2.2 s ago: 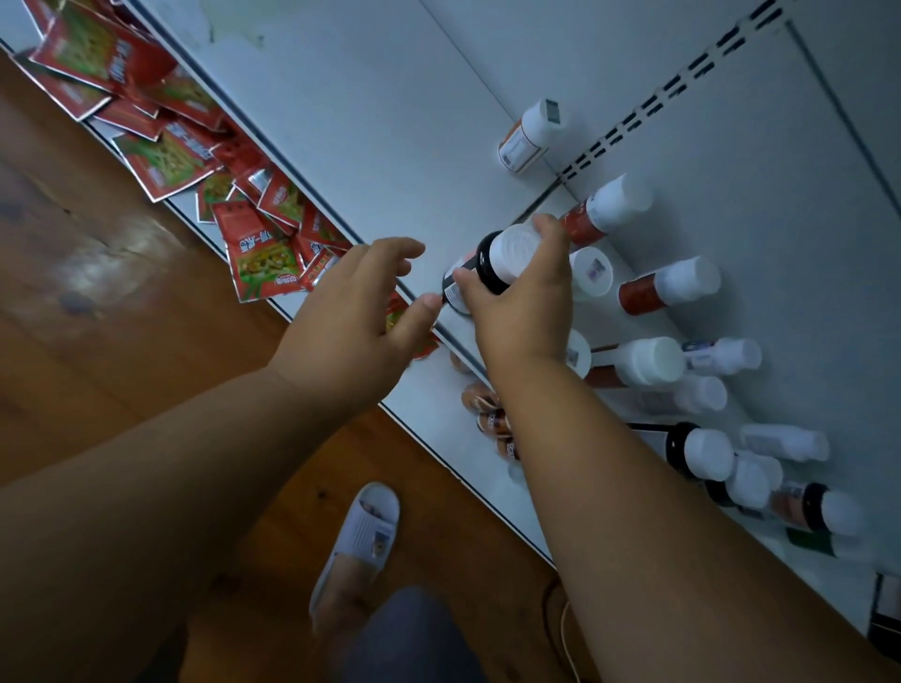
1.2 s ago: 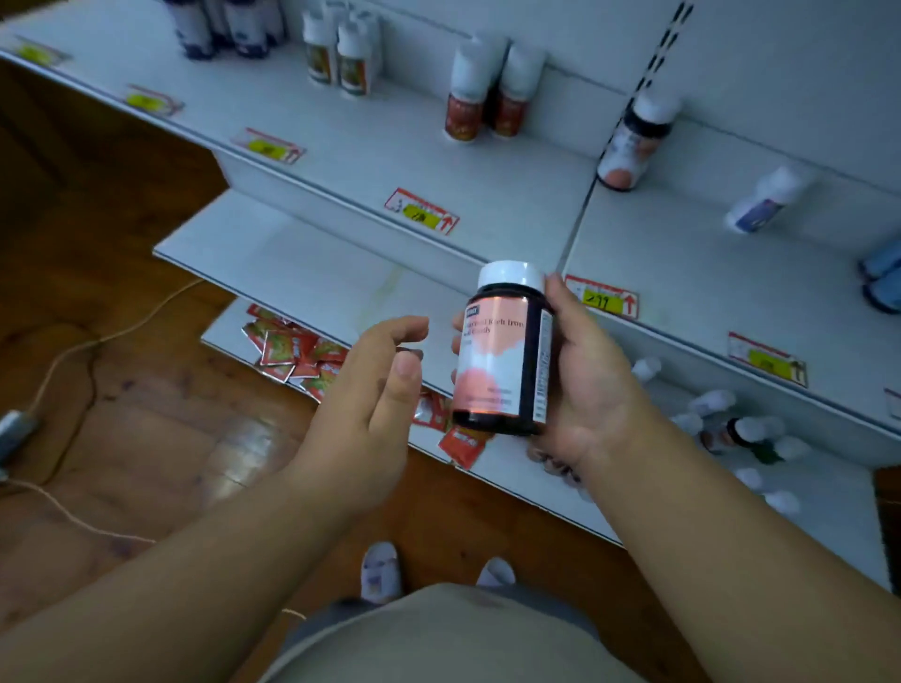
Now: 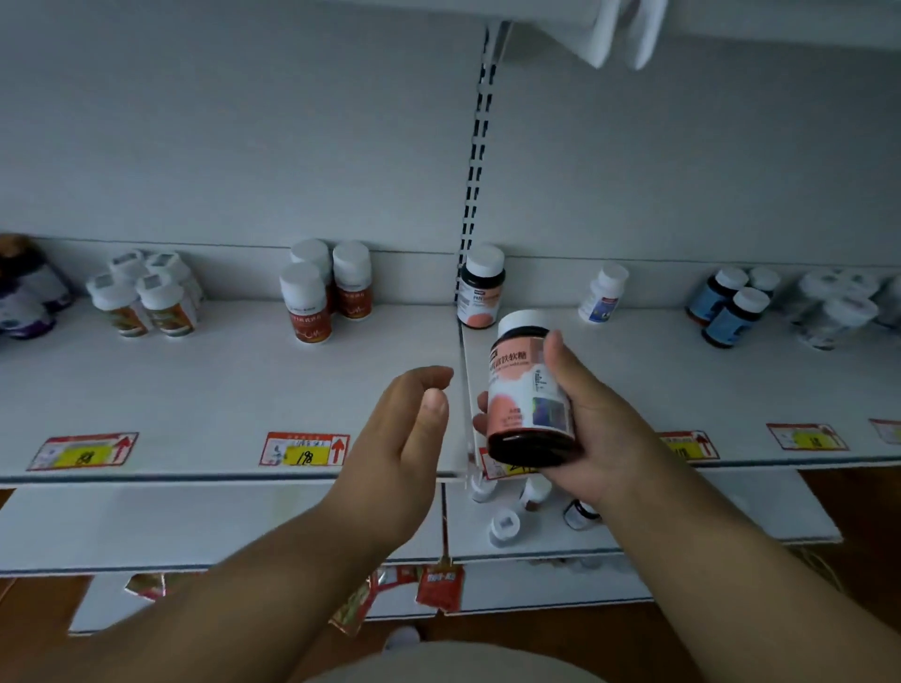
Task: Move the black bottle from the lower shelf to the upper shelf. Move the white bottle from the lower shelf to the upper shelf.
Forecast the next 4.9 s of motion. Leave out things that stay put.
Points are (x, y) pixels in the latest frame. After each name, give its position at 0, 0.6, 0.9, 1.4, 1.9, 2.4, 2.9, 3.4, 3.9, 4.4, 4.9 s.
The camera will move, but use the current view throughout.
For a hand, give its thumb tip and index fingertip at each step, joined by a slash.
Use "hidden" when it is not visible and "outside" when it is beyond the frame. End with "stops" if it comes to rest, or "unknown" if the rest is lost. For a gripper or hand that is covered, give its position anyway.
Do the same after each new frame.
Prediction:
black bottle with pink label: (529, 391) (518, 337) (532, 316) (525, 288) stops
white bottle with gold-trimmed label: (504, 528) (504, 528) (504, 528) (504, 528) (504, 528) (504, 528) (504, 528) (502, 525) outside outside outside
left hand: (437, 396)/(457, 373) (501, 373)/(471, 341) (521, 351)/(489, 305) (503, 316)/(490, 251) (524, 368)/(519, 318) (523, 552)/(511, 496) (500, 600)/(494, 558) (475, 568)/(466, 540) outside/(531, 649) (692, 644)/(721, 612) outside
right hand: (542, 341)/(499, 359) (511, 323)/(520, 308) (520, 324)/(541, 293) (523, 293)/(540, 270) (536, 343)/(561, 308) (586, 507)/(594, 473) (528, 589)/(538, 565) (481, 530)/(509, 512) (626, 637)/(576, 633) outside/(804, 634) outside

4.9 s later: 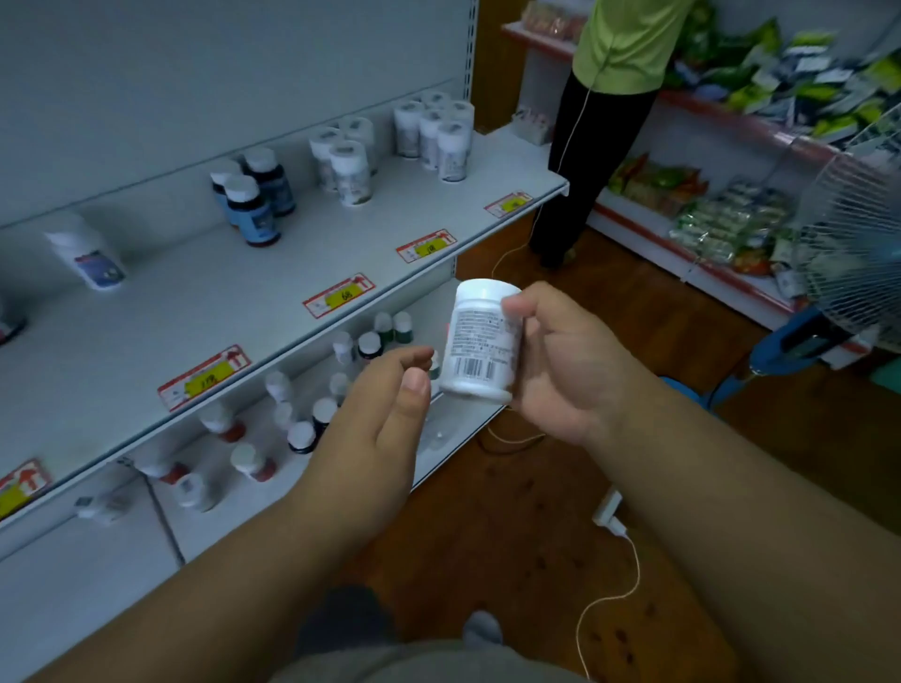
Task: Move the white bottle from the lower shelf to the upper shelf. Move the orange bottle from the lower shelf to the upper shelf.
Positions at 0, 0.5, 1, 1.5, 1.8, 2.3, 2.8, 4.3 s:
white bottle with gold-trimmed label: (481, 341) (508, 182) (467, 133) (410, 153) (401, 160) (384, 150) (424, 117) hidden
left hand: (413, 373)/(443, 351) (461, 169)/(471, 190) (443, 159)/(424, 173) (399, 175)/(360, 128) (389, 185)/(358, 133) (388, 179)/(360, 126) (388, 256)/(349, 228) (93, 590)/(57, 591)
right hand: (495, 308)/(462, 304) (483, 131)/(493, 167) (439, 108)/(437, 129) (379, 151)/(386, 145) (389, 186)/(390, 157) (379, 178)/(386, 134) (386, 193)/(379, 174) (81, 530)/(106, 492)

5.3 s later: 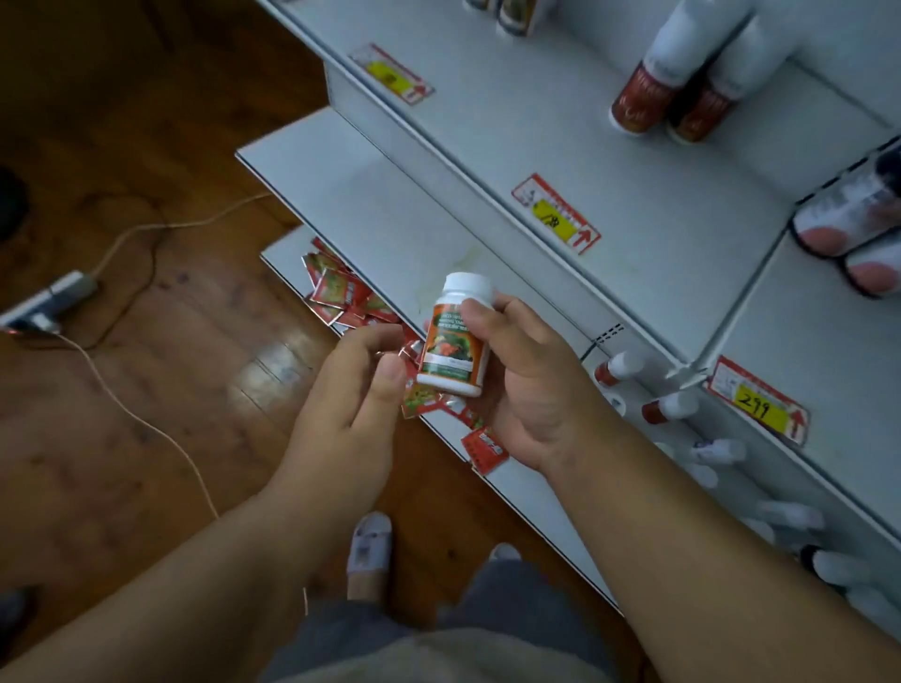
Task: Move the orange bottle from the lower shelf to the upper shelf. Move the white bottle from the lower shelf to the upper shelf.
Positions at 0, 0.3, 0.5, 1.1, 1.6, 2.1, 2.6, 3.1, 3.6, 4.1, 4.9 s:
small bottle with orange label: (456, 335) (473, 227) (512, 92) outside outside outside outside hidden hidden hidden hidden
white bottle with gold-trimmed label: (598, 408) (598, 408) (598, 408) (598, 408) (598, 408) (598, 408) (598, 408) (598, 408) (598, 408) (611, 410) outside
left hand: (389, 351)/(407, 331) (413, 182)/(443, 195) (476, 51)/(477, 99) outside outside outside (402, 72)/(457, 24) (489, 385)/(544, 372) (566, 423)/(588, 409) (581, 394)/(590, 385) outside
right hand: (457, 313)/(451, 301) (495, 184)/(463, 170) outside/(496, 36) outside outside outside (449, 57)/(512, 37) (522, 413)/(578, 419) (557, 437)/(584, 454) (595, 393)/(612, 415) outside

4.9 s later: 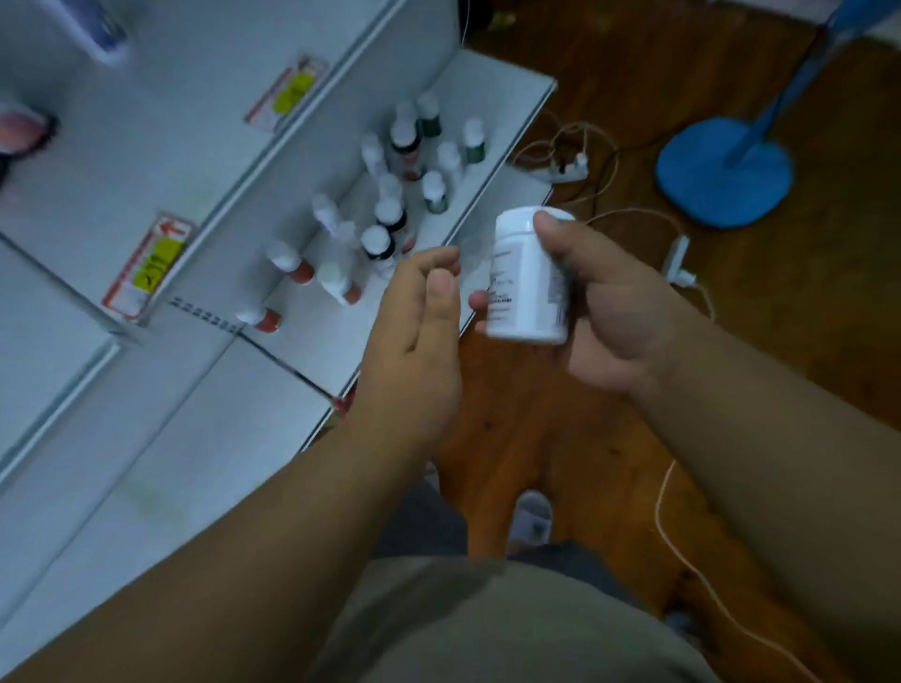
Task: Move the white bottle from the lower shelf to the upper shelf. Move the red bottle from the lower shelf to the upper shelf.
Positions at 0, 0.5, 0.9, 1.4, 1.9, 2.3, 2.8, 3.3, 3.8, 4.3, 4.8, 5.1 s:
white bottle with gold-trimmed label: (531, 276) outside outside outside outside outside outside outside hidden hidden hidden hidden
red bottle with white cap: (256, 315) (256, 315) (256, 315) (256, 315) (256, 315) (256, 315) (256, 315) (256, 315) (256, 315) (256, 315) (260, 323) (287, 358)
left hand: (440, 268)/(467, 254) outside outside outside outside outside outside outside (341, 237)/(290, 231) (288, 346)/(258, 354) (302, 363)/(281, 375) (316, 386)/(294, 407)
right hand: (535, 230)/(502, 235) outside outside outside outside outside outside outside (351, 210)/(309, 188) (282, 332)/(278, 301) (259, 339)/(261, 323) (288, 379)/(267, 364)

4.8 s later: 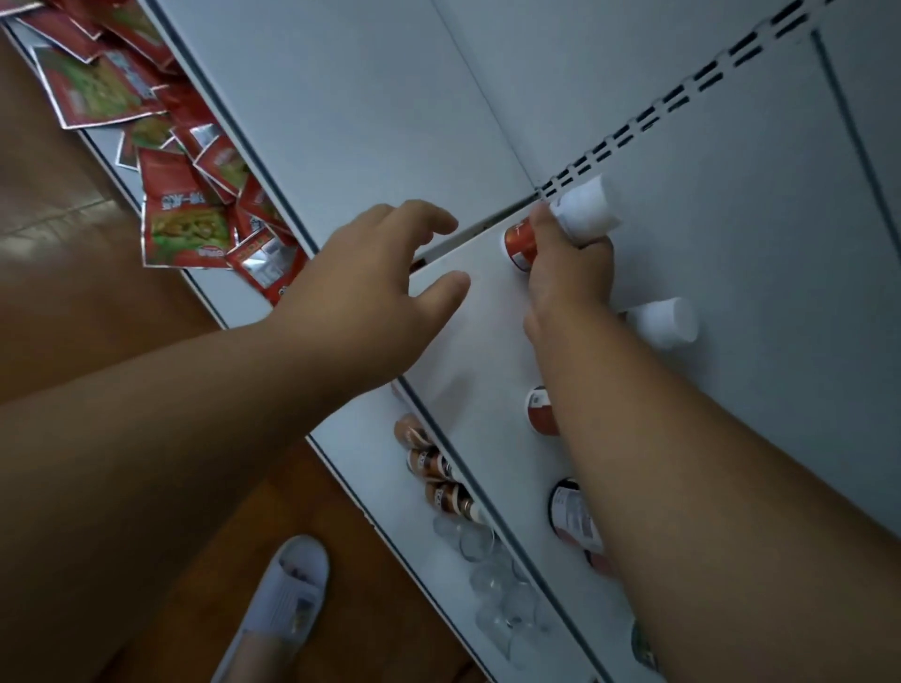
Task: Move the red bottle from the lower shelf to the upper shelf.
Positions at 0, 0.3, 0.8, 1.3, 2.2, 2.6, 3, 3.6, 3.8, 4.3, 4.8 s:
red bottle with white cap: (542, 410) (542, 410) (542, 410) (542, 410) (542, 410) (542, 410) (542, 410) (542, 410) (542, 410) (542, 410) (513, 442)
left hand: (468, 260)/(456, 201) (412, 263)/(364, 158) unknown
right hand: (532, 204)/(552, 224) (478, 181)/(541, 151) unknown

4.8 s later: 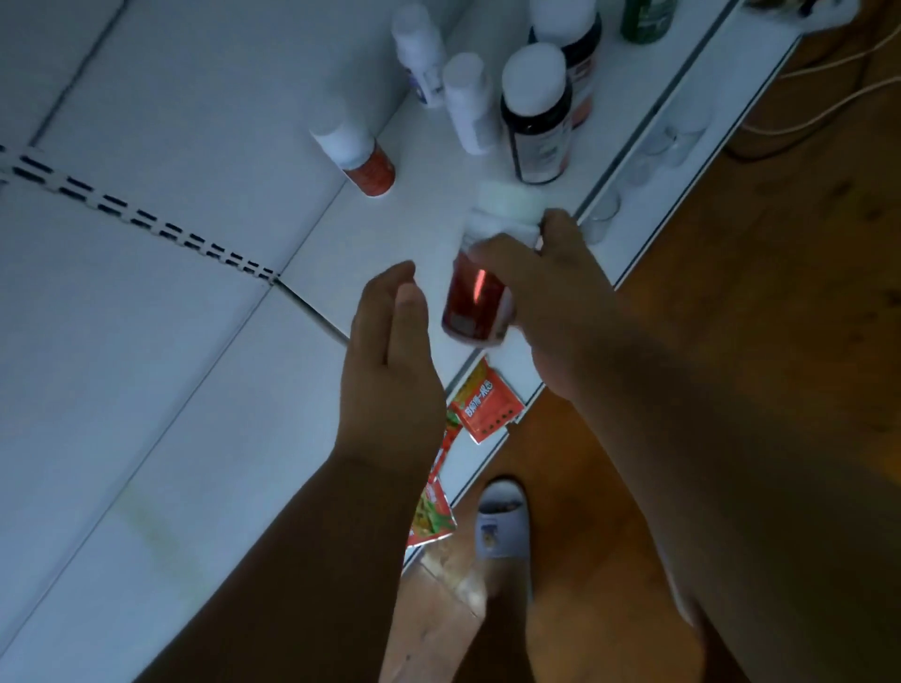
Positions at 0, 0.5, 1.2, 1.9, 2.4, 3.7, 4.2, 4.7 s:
red bottle with white cap: (353, 149) (353, 149) hidden hidden hidden (348, 148) (456, 221) hidden

